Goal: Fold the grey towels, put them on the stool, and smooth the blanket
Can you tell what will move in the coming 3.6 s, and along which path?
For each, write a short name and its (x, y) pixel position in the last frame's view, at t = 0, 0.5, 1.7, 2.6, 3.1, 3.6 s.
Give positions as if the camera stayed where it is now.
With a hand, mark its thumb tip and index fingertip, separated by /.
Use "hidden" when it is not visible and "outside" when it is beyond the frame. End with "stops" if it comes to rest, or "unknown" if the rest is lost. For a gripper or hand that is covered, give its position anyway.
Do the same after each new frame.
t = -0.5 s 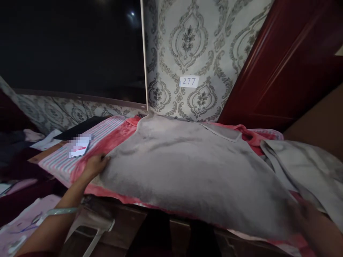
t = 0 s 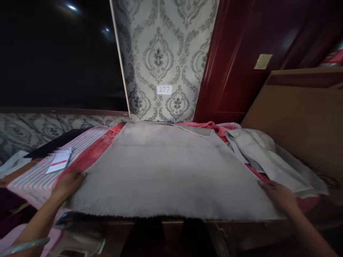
grey plush towel: (169, 171) (153, 159) stops
grey plush towel with pale border strip: (271, 161) (266, 153) (306, 151) (208, 178) (193, 123) (172, 174)
left hand: (86, 168)/(81, 176) (154, 149)/(154, 144) (170, 152)/(169, 147) (181, 152)/(181, 151) (114, 87)/(122, 82) (119, 162)/(120, 155)
right hand: (260, 179)/(264, 188) (266, 170)/(265, 163) (338, 74)/(336, 76) (196, 136)/(192, 133) (272, 94)/(273, 97) (229, 168)/(227, 167)

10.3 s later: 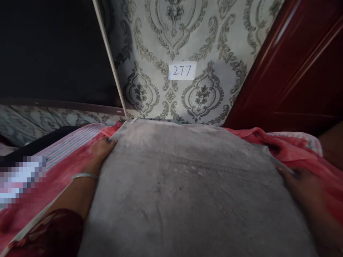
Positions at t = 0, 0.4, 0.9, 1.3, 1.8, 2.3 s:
grey plush towel with pale border strip: (185, 186) (181, 182) (178, 182) (178, 182) (175, 182) (175, 182)
left hand: (115, 140)/(110, 142) (112, 137)/(109, 136) (157, 153)/(158, 145) (139, 141)/(135, 134) (163, 160)/(166, 148) (163, 158)/(166, 147)
right hand: (283, 163)/(285, 165) (282, 162)/(283, 162) (216, 129)/(213, 128) (213, 134)/(213, 133) (182, 163)/(178, 153) (258, 162)/(258, 154)

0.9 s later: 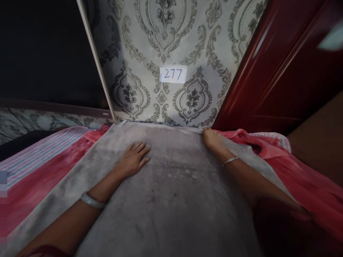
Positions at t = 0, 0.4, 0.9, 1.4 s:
left hand: (149, 159)/(150, 149) (129, 146)/(124, 138) (156, 166)/(158, 152) (156, 164)/(158, 151)
right hand: (207, 132)/(204, 131) (203, 137)/(203, 135) (175, 168)/(171, 157) (244, 162)/(243, 154)

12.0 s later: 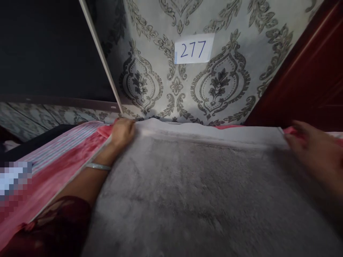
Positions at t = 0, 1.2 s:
left hand: (135, 127)/(137, 124) (170, 151)/(177, 141)
right hand: (283, 138)/(288, 126) (272, 142)/(288, 134)

